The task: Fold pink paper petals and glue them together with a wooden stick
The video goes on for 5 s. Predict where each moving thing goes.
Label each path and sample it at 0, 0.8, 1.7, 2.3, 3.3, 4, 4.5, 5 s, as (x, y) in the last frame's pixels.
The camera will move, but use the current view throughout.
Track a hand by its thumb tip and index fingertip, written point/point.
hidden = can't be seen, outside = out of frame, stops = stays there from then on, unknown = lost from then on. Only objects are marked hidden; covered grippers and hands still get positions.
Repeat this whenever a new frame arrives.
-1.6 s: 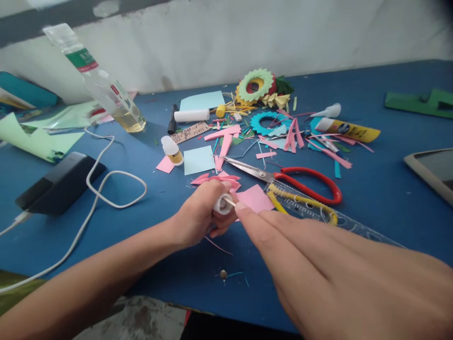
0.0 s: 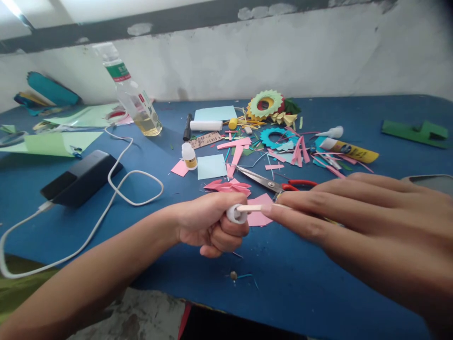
white glue stick tube: (236, 213) (238, 206) (229, 195) (239, 196) (262, 188) (263, 191) (267, 198) (266, 192)
flat wooden stick: (252, 208) (255, 211) (255, 198) (266, 206) (312, 199) (312, 201) (305, 206) (313, 202)
left hand: (263, 204)/(217, 215) (245, 190)/(226, 218) (227, 173)/(223, 212) (232, 172)/(241, 208) (275, 201)/(281, 182) (271, 195)/(280, 188) (279, 203)/(285, 201) (269, 192)/(285, 194)
right hand: (318, 224)/(268, 214) (299, 237)/(263, 226) (289, 235)/(268, 231) (309, 238)/(285, 213) unknown

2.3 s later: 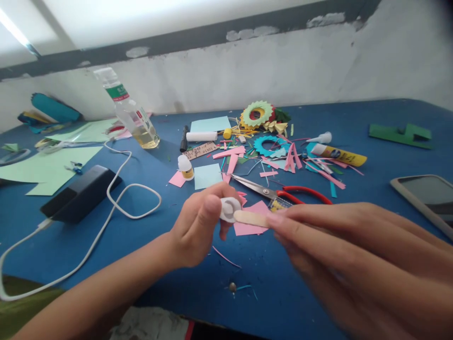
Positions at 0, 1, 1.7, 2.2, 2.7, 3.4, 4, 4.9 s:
white glue stick tube: (229, 210) (250, 201) (253, 204) (257, 210) (254, 206) (254, 203) (252, 213) (253, 244)
flat wooden stick: (253, 219) (291, 212) (293, 213) (288, 218) (293, 214) (269, 204) (260, 211) (268, 240)
left hand: (219, 189)/(233, 220) (261, 213)/(267, 195) (257, 208)/(268, 199) (266, 214)/(274, 211) (255, 206)/(272, 205) (266, 211)/(268, 204) (259, 204)/(258, 228) (264, 222)/(254, 266)

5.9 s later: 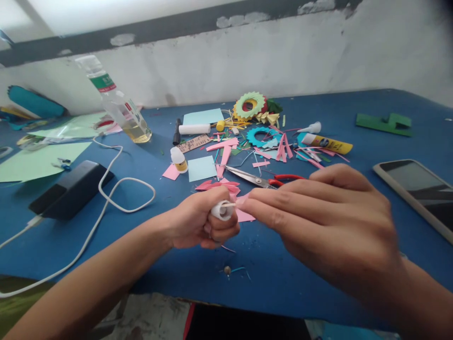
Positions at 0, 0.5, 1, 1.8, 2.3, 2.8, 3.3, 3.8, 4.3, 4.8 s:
white glue stick tube: (222, 211) (219, 217) (214, 185) (195, 179) (198, 184) hidden hidden hidden hidden hidden
flat wooden stick: (230, 205) (237, 217) (258, 179) (253, 176) (255, 176) (255, 174) (245, 176) (245, 176) (247, 176) (246, 187)
folded pink paper petal: hidden hidden hidden (207, 189) (212, 189) (216, 173) (222, 172) (226, 175) (229, 180) (228, 188)
left hand: (239, 198)/(207, 218) (245, 205)/(198, 221) (227, 168)/(205, 201) (197, 177)/(202, 180) (208, 191)/(213, 189) (218, 180)/(222, 169) (237, 186)/(230, 171) (235, 178)/(234, 171) (235, 181)/(236, 172) (240, 193)/(241, 189)
right hand: (263, 204)/(242, 207) (274, 198)/(247, 220) (269, 179)/(253, 178) (260, 177)/(252, 181) (260, 178)/(252, 184) (263, 180)/(252, 182) (259, 188)/(242, 180) (263, 186)/(245, 176) (267, 182)/(251, 173) (265, 190)/(252, 188)

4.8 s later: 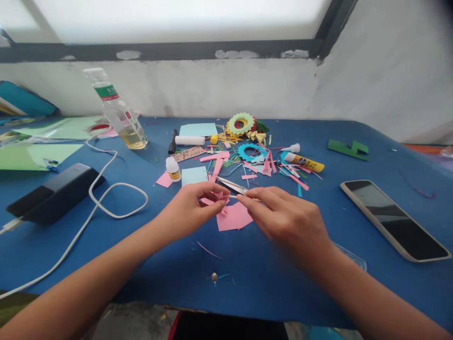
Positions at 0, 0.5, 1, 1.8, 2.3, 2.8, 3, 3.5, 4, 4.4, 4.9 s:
flat wooden stick: (235, 197) (238, 196) (242, 188) (248, 195) (249, 191) (250, 194) (249, 191) (248, 191) (248, 191) (245, 193) (240, 191)
folded pink paper petal: (219, 197) (221, 199) (222, 190) (225, 195) (224, 195) (225, 196) (224, 195) (224, 195) (224, 195) (224, 195) (221, 184)
left hand: (230, 203)/(231, 199) (232, 200)/(231, 196) (228, 192)/(230, 189) (233, 199)/(232, 187) (233, 196)/(232, 190) (230, 198)/(232, 186) (231, 198)/(233, 187) (231, 196)/(233, 188) (230, 196)/(231, 188) (231, 198)/(231, 185) (227, 190)/(225, 173)
right hand: (251, 200)/(240, 198) (251, 201)/(242, 199) (258, 197)/(247, 190) (257, 202)/(244, 199) (259, 200)/(249, 197) (255, 200)/(246, 198) (258, 198)/(248, 196) (258, 198)/(248, 196) (257, 198)/(248, 195) (257, 201)/(246, 198) (254, 203)/(240, 197)

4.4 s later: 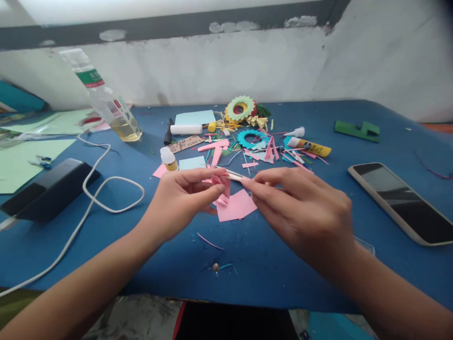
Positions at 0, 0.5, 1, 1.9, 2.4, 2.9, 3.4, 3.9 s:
flat wooden stick: (245, 180) (239, 178) (236, 180) (235, 182) (237, 188) stops
folded pink paper petal: (222, 184) (220, 171) (218, 171) (220, 178) (224, 181) (217, 180) (214, 177) (213, 177)
left hand: (229, 186)/(229, 173) (225, 178)/(222, 159) (221, 173)/(220, 153) (218, 178)/(224, 166) (219, 184)/(222, 172) (215, 182)/(219, 171) (210, 177)/(214, 167) (211, 177)/(215, 167)
right hand: (258, 188)/(246, 185) (255, 190)/(239, 185) (252, 195)/(237, 191) (251, 196)/(239, 198) (252, 200)/(243, 204) (252, 204)/(243, 208) (249, 204)/(241, 205) (246, 205)/(238, 205)

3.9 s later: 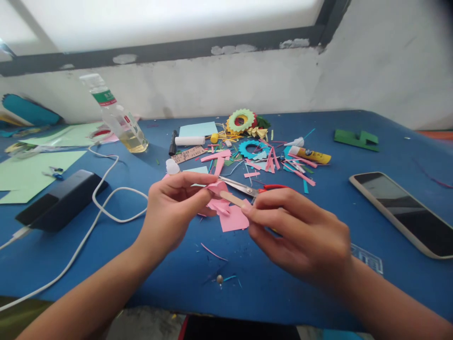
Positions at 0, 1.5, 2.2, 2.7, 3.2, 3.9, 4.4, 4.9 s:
flat wooden stick: (237, 201) (241, 205) (241, 211) (243, 216) (242, 203) (243, 204) (247, 199) (247, 192)
folded pink paper petal: (217, 190) (220, 197) (224, 203) (228, 208) (222, 204) (225, 206) (225, 203) (223, 201)
left hand: (215, 190)/(218, 181) (217, 195)/(224, 187) (218, 200)/(230, 194) (220, 205)/(236, 199) (220, 196)/(227, 191) (227, 198)/(233, 193) (222, 197)/(229, 191) (220, 197)/(229, 189)
right hand: (248, 217)/(241, 218) (257, 216)/(249, 223) (265, 220)/(251, 222) (274, 222)/(258, 230) (263, 215)/(253, 217) (266, 214)/(257, 219) (271, 206)/(264, 215) (270, 205)/(255, 207)

